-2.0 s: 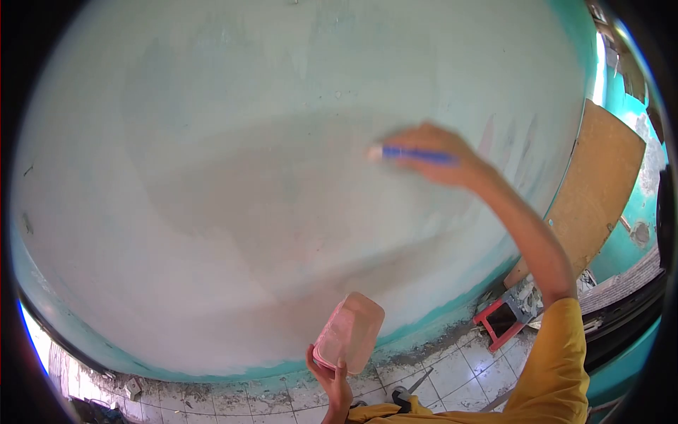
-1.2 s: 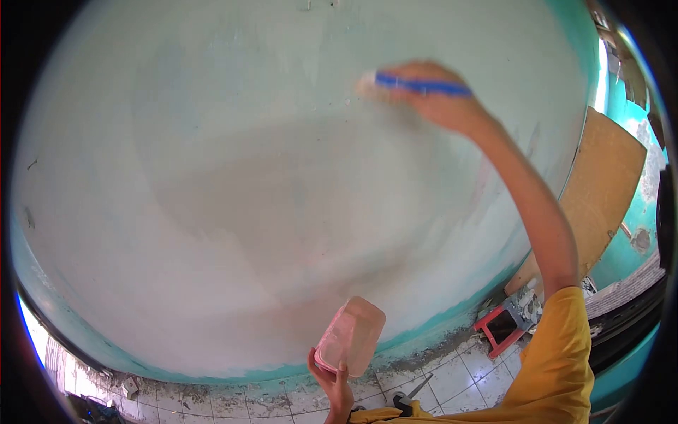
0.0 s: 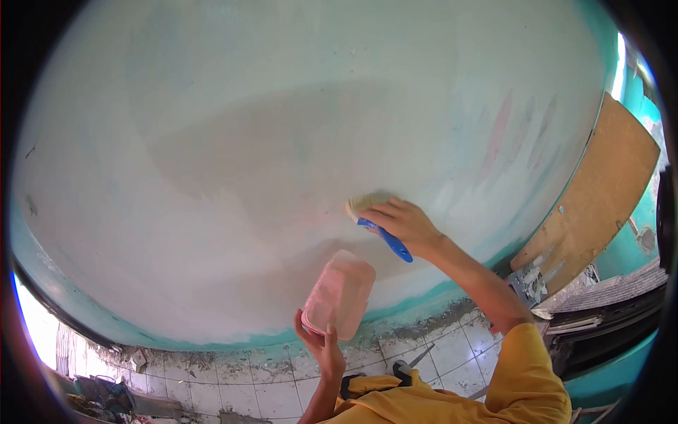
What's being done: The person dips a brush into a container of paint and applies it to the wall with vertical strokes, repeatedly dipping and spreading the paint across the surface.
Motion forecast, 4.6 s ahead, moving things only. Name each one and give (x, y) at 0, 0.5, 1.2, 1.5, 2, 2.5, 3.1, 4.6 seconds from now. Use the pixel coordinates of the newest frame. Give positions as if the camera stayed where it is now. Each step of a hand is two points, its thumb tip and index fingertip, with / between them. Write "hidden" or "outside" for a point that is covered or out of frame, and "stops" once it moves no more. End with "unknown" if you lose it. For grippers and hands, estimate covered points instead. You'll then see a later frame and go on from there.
blue-handled paintbrush: (379, 228) (429, 290) (481, 288) (514, 255) (504, 98) (510, 38) (506, 60) (510, 75)
pink plastic paint container: (339, 296) (364, 280) (430, 274) (440, 268) (438, 269) (424, 263) (414, 268) (415, 270)
left hand: (330, 325)/(297, 310) (358, 313)/(318, 291) (432, 310)/(383, 285) (441, 296)/(398, 281) (441, 292)/(398, 285) (422, 288)/(382, 276) (408, 293)/(371, 279) (408, 293)/(371, 279)
right hand: (373, 230)/(364, 214) (415, 281)/(417, 269) (469, 276)/(469, 273) (507, 242)/(507, 242) (500, 91)/(499, 74) (495, 39)/(488, 30) (489, 58)/(482, 47) (497, 67)/(494, 53)

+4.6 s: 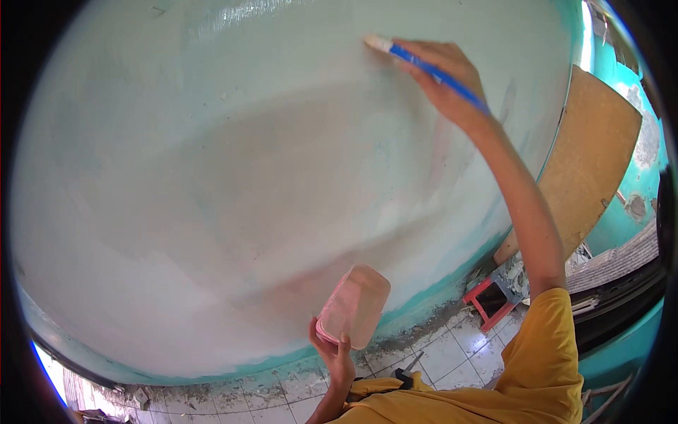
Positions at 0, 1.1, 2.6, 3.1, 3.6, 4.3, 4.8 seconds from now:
blue-handled paintbrush: (426, 68) (432, 303) (435, 158) (426, 149) (444, 75) (440, 101) (456, 72)
pink plastic paint container: (354, 307) (377, 291) (386, 291) (389, 293) (386, 294) (371, 298) (368, 297)
left hand: (345, 334)/(311, 319) (378, 330)/(329, 302) (386, 322)/(343, 313) (390, 323)/(347, 315) (386, 323)/(346, 315) (365, 325)/(328, 311) (358, 325)/(325, 309)
right hand: (406, 63)/(398, 45) (414, 295)/(420, 282) (427, 158)/(419, 146) (420, 143)/(409, 124) (433, 84)/(425, 66) (428, 102)/(422, 85) (437, 76)/(428, 62)

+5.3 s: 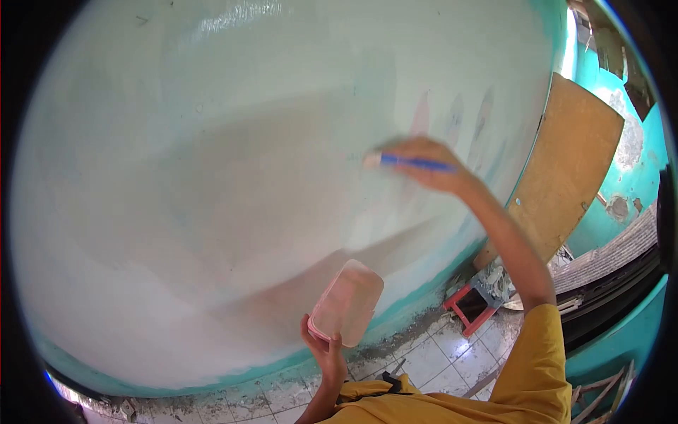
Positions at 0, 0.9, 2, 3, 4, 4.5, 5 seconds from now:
blue-handled paintbrush: (408, 162) (419, 4) (400, 90) (377, 55) (375, 74) (355, 219) (407, 282)
pink plastic paint container: (345, 303) (347, 303) (338, 308) (331, 304) (327, 309) (327, 306) (336, 288)
left hand: (335, 333)/(304, 315) (338, 331)/(306, 315) (328, 335)/(297, 318) (319, 331)/(294, 315) (318, 335)/(288, 320) (320, 335)/(287, 319) (333, 321)/(294, 303)
right hand: (395, 168)/(384, 155) (398, 12)/(393, 0) (384, 98)/(372, 87) (365, 56)/(355, 42) (358, 84)/(349, 76) (352, 217)/(336, 201) (394, 276)/(395, 264)

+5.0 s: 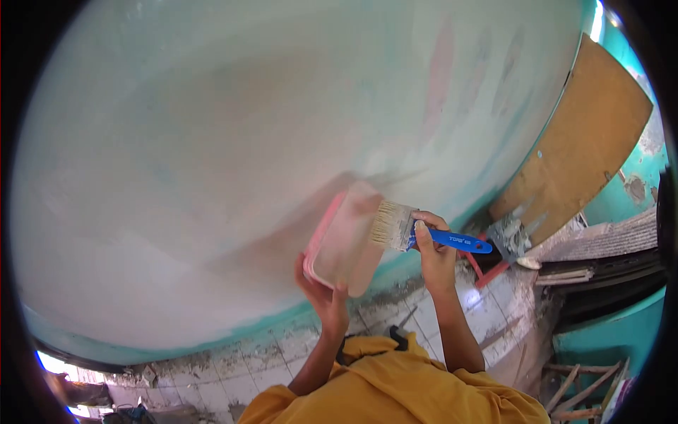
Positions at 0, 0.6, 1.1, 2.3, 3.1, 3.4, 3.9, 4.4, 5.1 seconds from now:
blue-handled paintbrush: (429, 235) (436, 262) (475, 234) (470, 22) (459, 115) (481, 28) (463, 126) (468, 93) (454, 142)
pink plastic paint container: (345, 238) (382, 248) (393, 239) (408, 233) (398, 240) (394, 243) (395, 247) (398, 247) (394, 252)
left hand: (342, 279)/(298, 256) (386, 294)/(332, 260) (395, 279)/(340, 254) (411, 269)/(359, 259) unknown
right hand: (414, 227)/(416, 212) (417, 253)/(422, 247) (464, 220)/(464, 216) (463, 25)/(453, 6) (452, 107)/(441, 91) (462, 32)/(452, 22) (455, 125)/(443, 113) (461, 87)/(452, 74) (451, 134)/(441, 121)

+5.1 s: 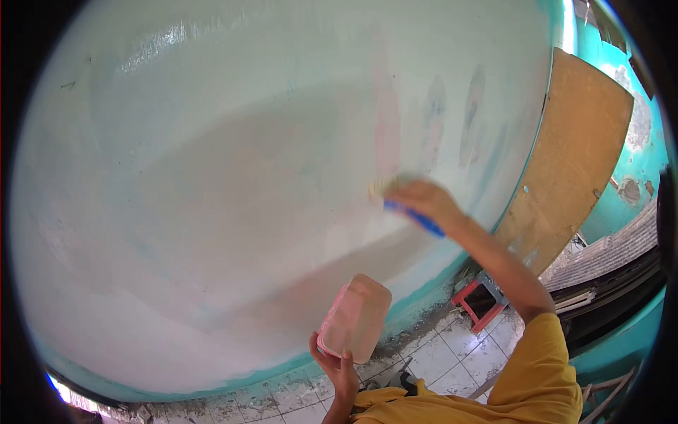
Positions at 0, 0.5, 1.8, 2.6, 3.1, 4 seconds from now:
blue-handled paintbrush: (406, 211) (422, 120) (422, 126) (404, 196) (415, 143) (427, 304)
pink plastic paint container: (354, 319) (356, 320) (355, 318) (353, 320) (355, 319) (367, 306)
left hand: (348, 350)/(313, 333) (348, 351)/(312, 335) (348, 347)/(313, 332) (345, 349)/(312, 334) (346, 349)/(313, 333) (368, 342)/(320, 321)
right hand: (403, 202)/(390, 192) (412, 123)/(403, 105) (408, 130)/(401, 112) (398, 194)/(389, 180) (397, 149)/(391, 131) (413, 295)/(415, 285)

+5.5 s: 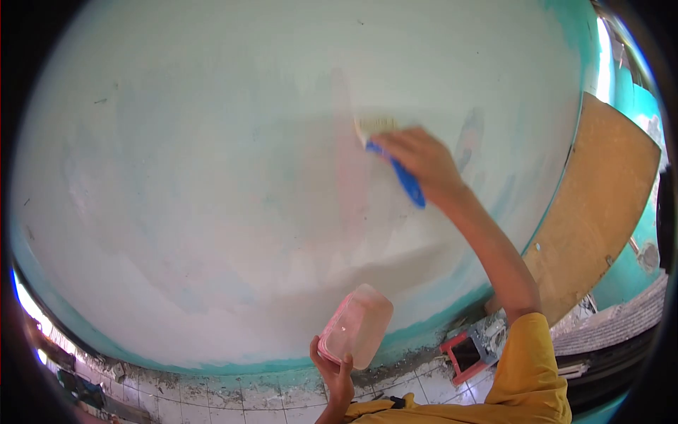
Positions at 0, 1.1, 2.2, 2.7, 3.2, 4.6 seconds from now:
blue-handled paintbrush: (391, 160) (401, 70) (396, 241) (415, 174) (436, 84) (420, 44)
pink plastic paint container: (355, 326) (335, 327) (333, 332) (341, 331) (347, 329) (351, 328)
left hand: (348, 355)/(315, 337) (327, 354)/(297, 337) (324, 355)/(297, 339) (331, 355)/(302, 338) (334, 353)/(306, 335) (339, 352)/(313, 334)
right hand: (388, 161)/(379, 144) (379, 84)/(377, 73) (391, 237)/(382, 222) (410, 171)/(400, 155) (418, 90)/(415, 78) (398, 53)/(395, 42)

